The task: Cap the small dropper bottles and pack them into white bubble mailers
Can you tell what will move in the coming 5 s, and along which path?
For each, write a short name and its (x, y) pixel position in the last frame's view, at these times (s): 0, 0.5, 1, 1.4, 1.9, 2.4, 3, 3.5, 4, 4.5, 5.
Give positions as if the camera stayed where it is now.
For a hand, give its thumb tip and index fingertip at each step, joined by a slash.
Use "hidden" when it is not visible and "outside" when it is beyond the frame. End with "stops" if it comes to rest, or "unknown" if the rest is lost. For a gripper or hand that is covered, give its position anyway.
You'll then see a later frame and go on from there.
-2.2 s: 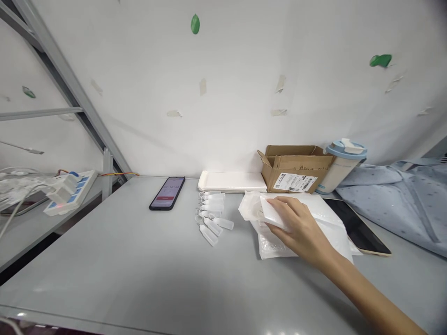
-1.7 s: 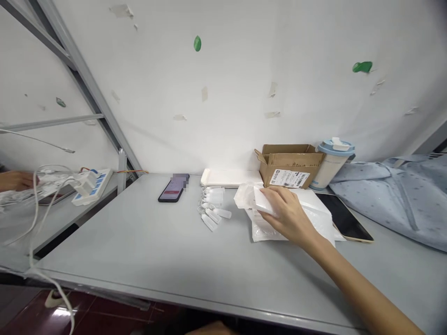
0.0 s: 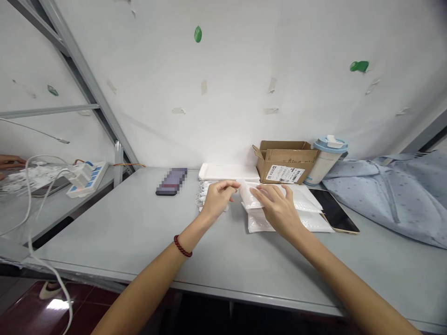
white bubble mailer: (281, 197) (285, 189) (279, 191) (282, 189) (288, 187) (299, 186) stops
white bubble mailer: (229, 171) (229, 171) (229, 171) (229, 171) (232, 171) (230, 170) (237, 172) (251, 172) (252, 187) (274, 202) (279, 202)
left hand: (235, 189)/(241, 187) (243, 191)/(247, 194) (247, 198)/(248, 186) (252, 202)/(254, 191) (222, 179)/(226, 176) (223, 175)/(225, 176) (230, 180)/(233, 182) (231, 178)/(234, 179) (223, 184)/(227, 179) (241, 202)/(245, 199) (218, 183)/(214, 188)
right hand: (267, 198)/(252, 191) (270, 194)/(261, 183) (260, 199)/(259, 193) (258, 202)/(260, 190) (264, 201)/(263, 189) (266, 197)/(265, 187) (262, 194)/(264, 178) (278, 193)/(262, 177) (267, 200)/(252, 185) (252, 217)/(246, 188) (261, 204)/(251, 187)

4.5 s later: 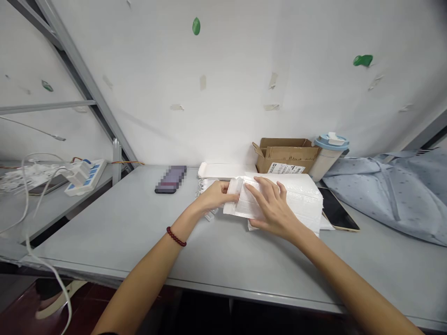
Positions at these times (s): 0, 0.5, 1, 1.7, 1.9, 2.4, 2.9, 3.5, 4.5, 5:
white bubble mailer: (274, 200) (279, 200) (278, 201) (281, 203) (279, 205) (276, 206) stops
small translucent dropper bottle: (221, 204) (221, 204) (218, 203) (222, 185) (224, 190) hidden hidden hidden hidden hidden
small translucent dropper bottle: (210, 206) (210, 206) (210, 206) (210, 206) (210, 206) (210, 206) (211, 201) (215, 198) hidden hidden
small translucent dropper bottle: (206, 213) (206, 213) (206, 213) (206, 213) (206, 213) (206, 213) (206, 213) (206, 213) (217, 207) (225, 196)
left hand: (240, 200)/(245, 197) (217, 180)/(214, 186) (207, 194)/(208, 194) (212, 182)/(211, 184) (219, 185)/(217, 188) (214, 190)/(216, 189) (203, 201)/(205, 199) (207, 195)/(204, 197) (209, 213)/(210, 210) (221, 201)/(221, 201)
right hand: (252, 215)/(246, 186) (261, 202)/(251, 184) (258, 203)/(250, 186) (259, 203)/(253, 186) (257, 204)/(250, 188) (256, 205)/(248, 191) (255, 207)/(248, 193) stops

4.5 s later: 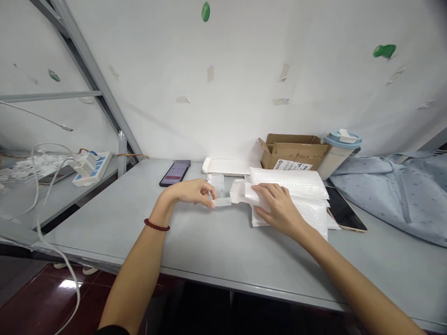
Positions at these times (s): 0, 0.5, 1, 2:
small translucent dropper bottle: (221, 202) (230, 191) hidden hidden
left hand: (214, 207)/(214, 205) (226, 196)/(225, 196) (244, 197)/(244, 209) (241, 179)/(232, 192)

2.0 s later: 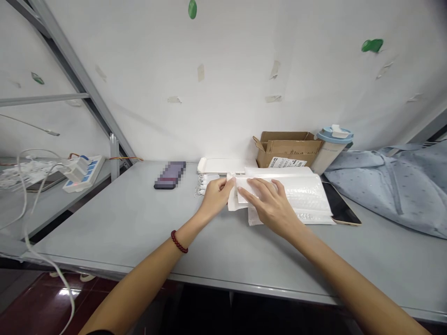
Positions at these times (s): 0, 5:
left hand: (236, 178)/(227, 193) (228, 321)/(237, 311)
right hand: (262, 199)/(241, 190) (231, 169)/(227, 170)

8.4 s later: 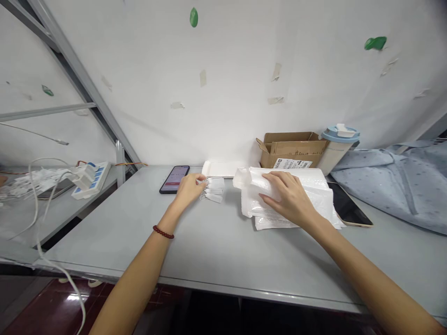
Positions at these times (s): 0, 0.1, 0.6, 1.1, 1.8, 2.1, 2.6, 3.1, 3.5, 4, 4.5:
white bubble mailer: (285, 195) (285, 195) (286, 196) (282, 196) (282, 194) (277, 194) (290, 189) (307, 197) (292, 175) (297, 173) (296, 172)
small translucent dropper bottle: (215, 181) (215, 180) (214, 179) (236, 189) hidden hidden hidden hidden hidden hidden hidden
left hand: (206, 182)/(207, 180) (207, 186)/(206, 183) (206, 182)/(204, 181) (235, 191)/(229, 191) (229, 181)/(230, 193) (240, 189)/(235, 204) (238, 196)/(247, 189) (253, 196)/(252, 203) (253, 175)/(249, 183) (224, 171)/(227, 170) (226, 176)/(229, 176)
right hand: (264, 193)/(261, 177) (264, 193)/(261, 177) (263, 193)/(260, 178) (260, 199)/(254, 186) (261, 197)/(258, 179) (258, 200)/(250, 183) (266, 194)/(256, 197) (276, 188)/(266, 185) (277, 178)/(273, 176) (275, 183)/(272, 180) (273, 185)/(270, 180)

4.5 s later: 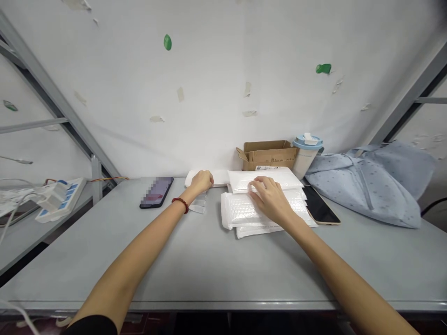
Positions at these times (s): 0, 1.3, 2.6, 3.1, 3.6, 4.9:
white bubble mailer: (215, 177) (239, 181) (262, 208) (248, 195) (251, 193) (253, 191)
left hand: (210, 186)/(212, 186) (223, 193)/(227, 191) (229, 208)/(229, 208) (212, 187)/(207, 196) (189, 198)/(190, 195) (183, 191)/(188, 189)
right hand: (252, 192)/(250, 187) (255, 195)/(239, 179) (235, 219)/(229, 190) (243, 203)/(236, 185) (248, 200)/(241, 182) (249, 199)/(244, 182)

